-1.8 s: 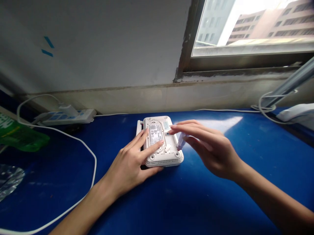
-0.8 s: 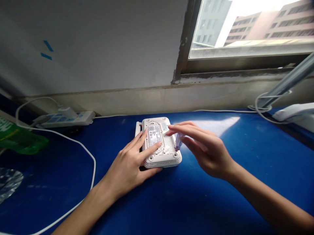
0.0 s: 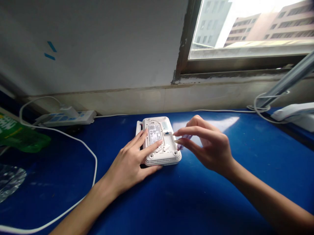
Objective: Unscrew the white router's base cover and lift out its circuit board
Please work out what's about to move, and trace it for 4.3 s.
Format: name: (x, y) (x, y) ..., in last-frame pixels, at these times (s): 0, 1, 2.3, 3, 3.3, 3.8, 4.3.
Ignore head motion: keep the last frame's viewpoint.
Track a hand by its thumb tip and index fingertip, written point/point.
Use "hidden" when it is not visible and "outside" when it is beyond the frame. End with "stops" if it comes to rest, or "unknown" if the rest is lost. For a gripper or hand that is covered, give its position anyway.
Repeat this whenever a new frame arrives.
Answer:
left hand: (157, 165)/(161, 141) (157, 165)/(161, 141) (157, 166)/(161, 141) (157, 166)/(161, 141) (157, 166)/(159, 139) (157, 166)/(159, 139) (157, 167)/(154, 134)
right hand: (177, 139)/(174, 134) (176, 140)/(172, 131) (175, 147)/(168, 139) (177, 149)/(169, 135) stops

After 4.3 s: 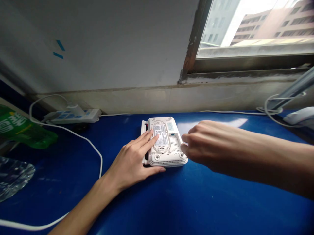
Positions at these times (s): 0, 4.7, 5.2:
clear-handled screwdriver: hidden (181, 154) (195, 138)
left hand: (162, 169)/(159, 135) (159, 171)/(159, 136) (148, 165)/(158, 135)

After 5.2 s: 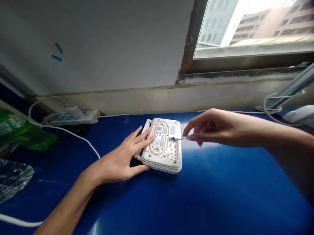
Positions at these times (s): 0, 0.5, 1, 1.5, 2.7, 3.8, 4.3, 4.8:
white router: (162, 144) (166, 144) (172, 145) (181, 135) (166, 139) (169, 139) stops
clear-handled screwdriver: (192, 137) (204, 131) (206, 137) hidden (198, 136) (198, 136) (202, 143) (202, 143)
left hand: (146, 166)/(156, 135) (185, 155)/(170, 128) (190, 169)/(195, 130) (198, 150)/(184, 95) (156, 157)/(152, 129) (160, 158)/(155, 131) (146, 138)/(139, 150) (146, 142)/(143, 151)
right hand: (188, 139)/(184, 137) (202, 131)/(196, 125) (201, 137)/(196, 133) unknown

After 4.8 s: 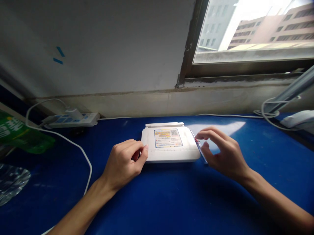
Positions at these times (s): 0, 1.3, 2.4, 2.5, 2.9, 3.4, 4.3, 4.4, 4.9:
clear-handled screwdriver: (201, 149) (201, 149) (201, 149) (201, 149) (201, 149) (203, 143) (207, 142) (206, 141) (215, 136)
left hand: (145, 147)/(143, 156) (133, 157)/(139, 161) (141, 147)/(148, 154) (141, 147)/(148, 154) (150, 151)/(156, 141) (154, 154)/(159, 139) (156, 155)/(160, 138) (156, 155)/(160, 138) (173, 162)/(172, 136)
right hand: (204, 141)/(197, 139) (215, 150)/(220, 148) (217, 149)/(218, 147) (216, 148)/(218, 146) (209, 140)/(202, 135) (199, 147)/(196, 144) (198, 136)/(197, 131) (198, 134)/(196, 129) (204, 129)/(205, 125)

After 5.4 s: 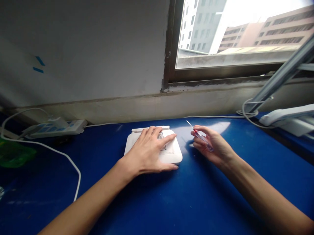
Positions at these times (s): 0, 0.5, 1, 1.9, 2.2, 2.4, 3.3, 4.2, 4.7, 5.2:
white router: (154, 146) (153, 146) (165, 139) (154, 153) stops
clear-handled screwdriver: (201, 137) (203, 137) (202, 137) (190, 130) (184, 126) (177, 128) (173, 131) (176, 130) stops
left hand: (175, 169)/(177, 135) (181, 167)/(184, 133) (171, 157)/(158, 107) (141, 181)/(138, 134) (146, 178)/(144, 137) (146, 175)/(144, 137) (146, 177)/(146, 140) stops
right hand: (192, 127)/(197, 129) (193, 128)/(196, 127) (193, 129)/(195, 128) (186, 133)/(184, 132) (185, 132)/(180, 133) (181, 134)/(174, 136) (170, 129)/(155, 120) (168, 131)/(165, 123) (170, 128)/(167, 125) (168, 129)/(170, 126)

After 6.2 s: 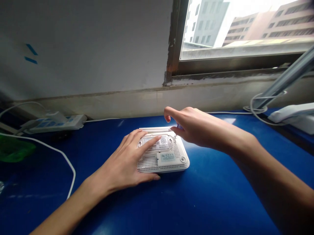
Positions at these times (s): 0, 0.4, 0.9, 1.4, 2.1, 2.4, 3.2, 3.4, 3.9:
left hand: (156, 176)/(160, 137) (160, 174)/(161, 135) (157, 179)/(159, 139) (160, 180)/(155, 143) stops
right hand: (174, 127)/(167, 121) (168, 126)/(173, 127) (167, 128)/(160, 124) (170, 127)/(160, 117) (167, 128)/(165, 128) (172, 134)/(158, 126) (167, 131)/(161, 128) (172, 133)/(158, 126) (171, 134)/(159, 125)

